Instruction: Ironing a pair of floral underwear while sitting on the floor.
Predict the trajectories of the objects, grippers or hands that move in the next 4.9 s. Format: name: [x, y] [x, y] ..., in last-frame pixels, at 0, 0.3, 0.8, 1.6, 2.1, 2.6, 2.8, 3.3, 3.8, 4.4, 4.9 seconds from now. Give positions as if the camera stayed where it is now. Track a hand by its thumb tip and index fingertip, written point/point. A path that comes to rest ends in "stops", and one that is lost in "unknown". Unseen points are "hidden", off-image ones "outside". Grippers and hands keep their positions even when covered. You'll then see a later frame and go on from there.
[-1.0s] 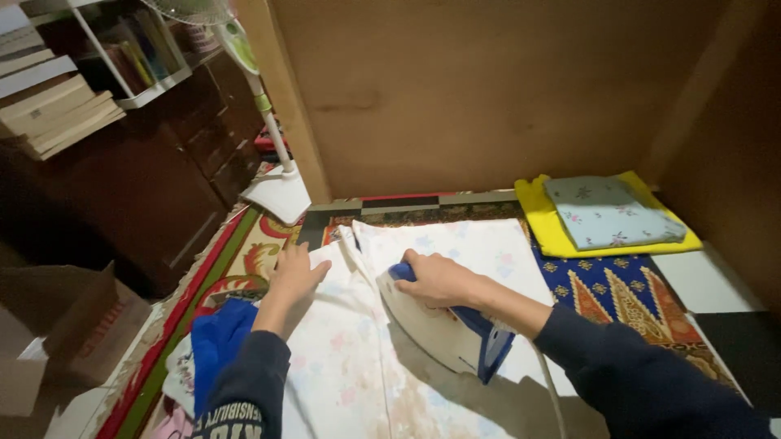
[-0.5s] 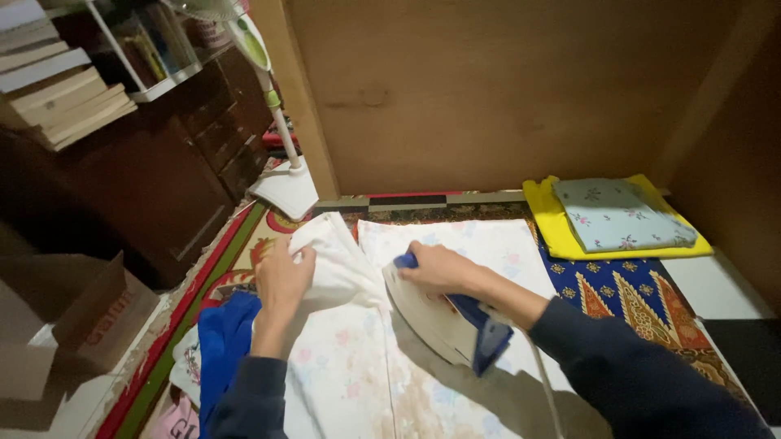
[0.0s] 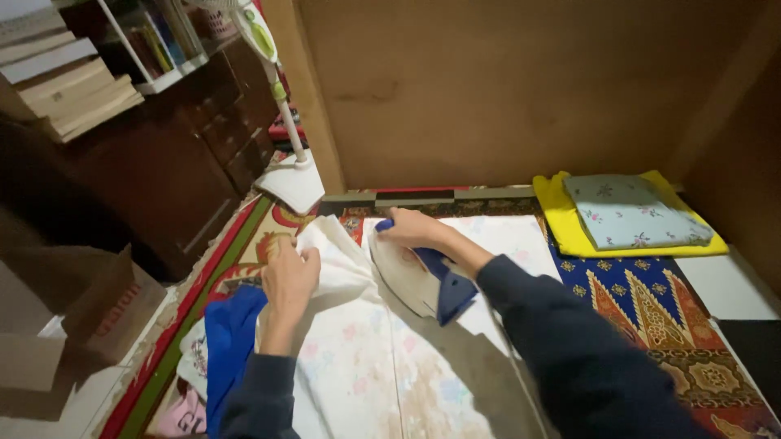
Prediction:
blue and white clothes iron: [422, 276] [408, 259] [431, 262] [532, 258] [556, 261] [554, 288] [491, 343] [426, 280] [457, 305] [426, 279] [451, 255]
left hand: [305, 249]/[291, 241] [300, 257]/[284, 247] [381, 279]/[370, 254] [482, 331]/[472, 284] [490, 334]/[478, 286] [417, 335]/[407, 297] [369, 309]/[360, 287] [359, 302]/[353, 285] [360, 299]/[358, 281] stops
right hand: [378, 237]/[392, 228] [368, 226]/[382, 217] [394, 222]/[407, 213] [506, 207]/[517, 200] [523, 211]/[542, 210] [505, 247]/[512, 241] [448, 294]/[449, 272] [392, 233]/[401, 218] [417, 258]/[424, 242] [386, 240]/[390, 224] [417, 216]/[420, 204]

